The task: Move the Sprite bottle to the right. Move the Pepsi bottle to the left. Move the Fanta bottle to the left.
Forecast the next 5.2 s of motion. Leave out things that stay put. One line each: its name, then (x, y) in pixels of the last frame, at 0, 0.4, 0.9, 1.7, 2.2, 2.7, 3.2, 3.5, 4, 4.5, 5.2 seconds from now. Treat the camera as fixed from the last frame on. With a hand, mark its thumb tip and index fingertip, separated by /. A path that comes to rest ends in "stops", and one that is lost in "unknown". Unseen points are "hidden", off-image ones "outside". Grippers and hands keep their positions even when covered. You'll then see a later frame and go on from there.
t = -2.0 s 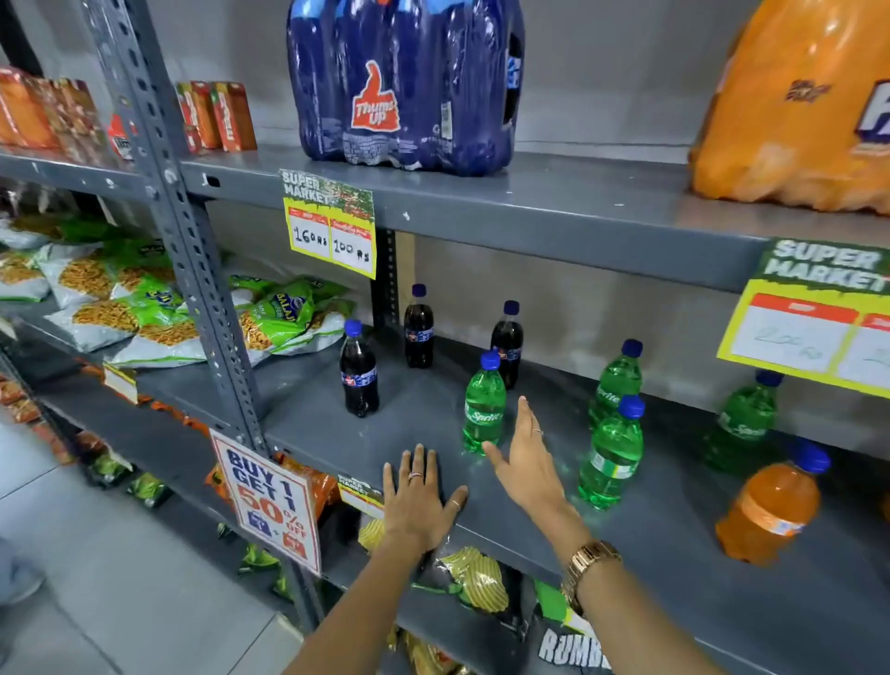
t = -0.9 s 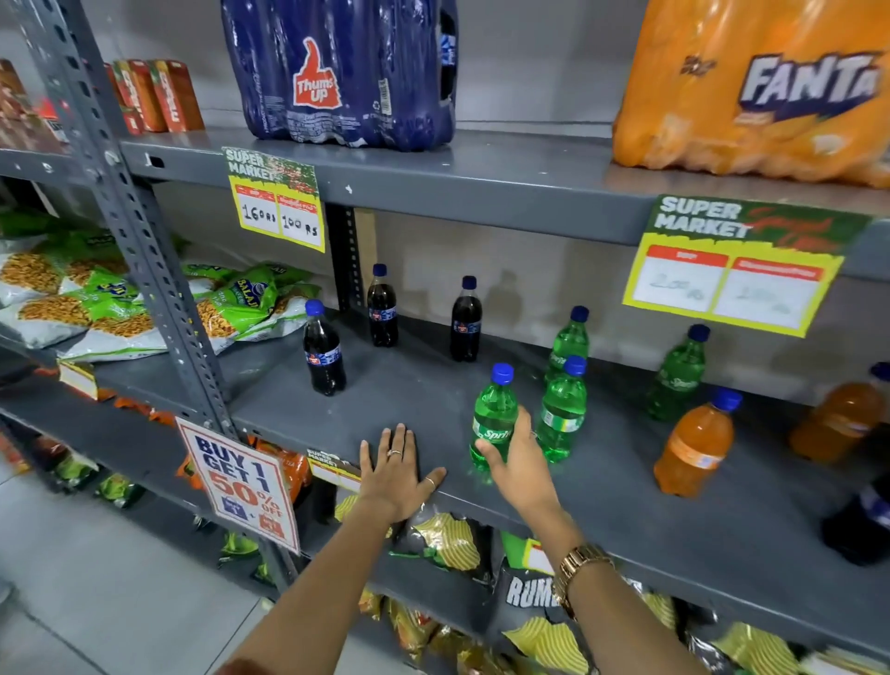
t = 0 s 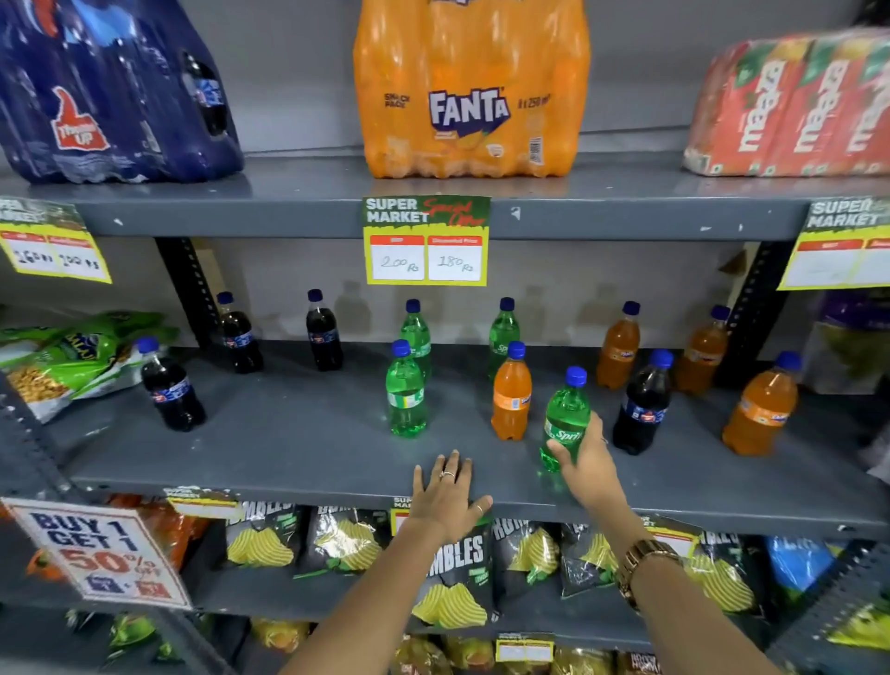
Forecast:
green Sprite bottle: (565, 420) (576, 404) stops
dark cola bottle with blue cap: (642, 405) (642, 405) (642, 405) (621, 423) (511, 431) (388, 420) (308, 399) (289, 390) (283, 386) (281, 394) (281, 394)
left hand: (486, 493)/(465, 453) (526, 484)/(492, 443) (527, 483)/(493, 442) (522, 485)/(489, 439) (400, 475)/(378, 445) (298, 471)/(263, 444) (289, 468)/(240, 442) (287, 476)/(239, 445) (285, 475)/(238, 447) (317, 470)/(284, 447) (374, 470)/(343, 444)
right hand: (551, 441)/(575, 416) (564, 423)/(584, 398) (588, 408)/(624, 390) (599, 433)/(645, 401) (483, 445)/(527, 410) (354, 437)/(395, 398) (277, 413)/(317, 376) (260, 403)/(300, 366) (255, 408)/(299, 357) (391, 382)/(393, 367) (494, 391)/(516, 340)

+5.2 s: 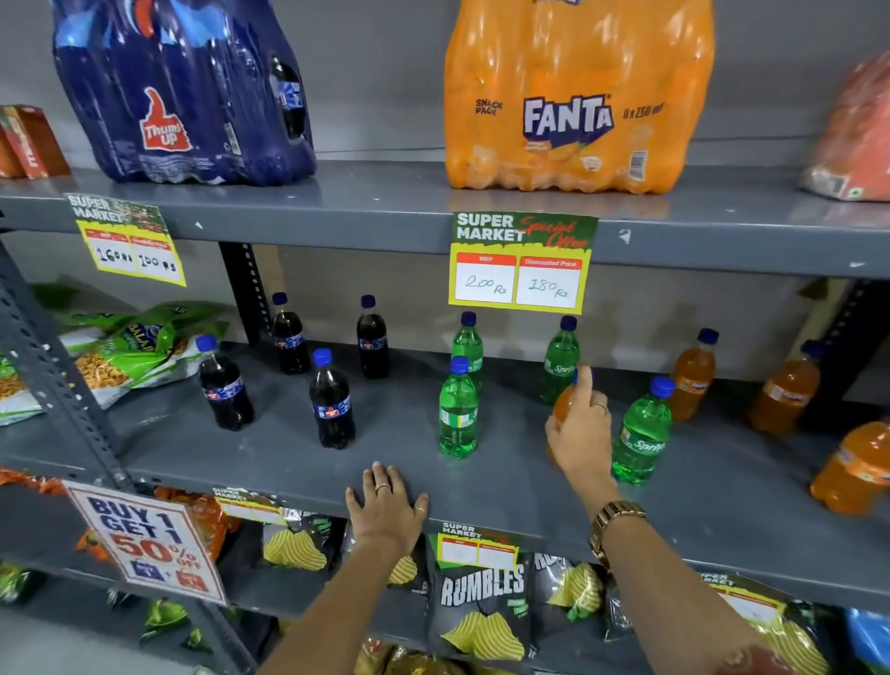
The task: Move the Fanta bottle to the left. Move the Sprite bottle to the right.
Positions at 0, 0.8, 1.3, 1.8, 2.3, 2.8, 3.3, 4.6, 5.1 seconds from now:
green Sprite bottle: (642, 433) (642, 433) (642, 433) (642, 433) (623, 435) (583, 421) (575, 421) stops
orange Fanta bottle: (565, 415) (707, 479) (735, 445) stops
left hand: (421, 491)/(389, 460) (566, 523)/(525, 475) (566, 523)/(527, 474) (566, 523)/(527, 474) (550, 523)/(512, 477) (569, 525)/(528, 475) stops
right hand: (554, 419)/(583, 365) (678, 479)/(728, 423) (709, 437)/(757, 391) (695, 480)/(777, 438) (606, 475)/(639, 444) (568, 461)/(591, 434) (609, 465)/(634, 451) (703, 478)/(763, 469) (663, 497)/(687, 489)

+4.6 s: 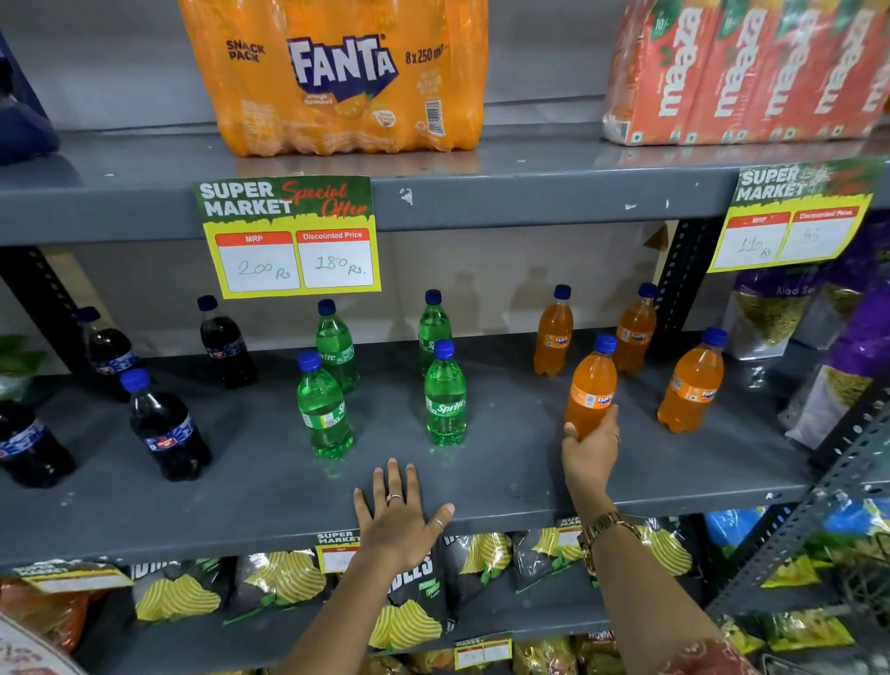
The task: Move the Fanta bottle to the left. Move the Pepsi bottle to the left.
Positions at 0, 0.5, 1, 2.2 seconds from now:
left hand: (447, 501)/(407, 459) (445, 501)/(409, 459) (336, 511)/(323, 476) (197, 534)/(142, 503)
right hand: (568, 426)/(615, 407) (534, 452)/(553, 440) (413, 477)/(414, 463) (172, 475)/(195, 446)

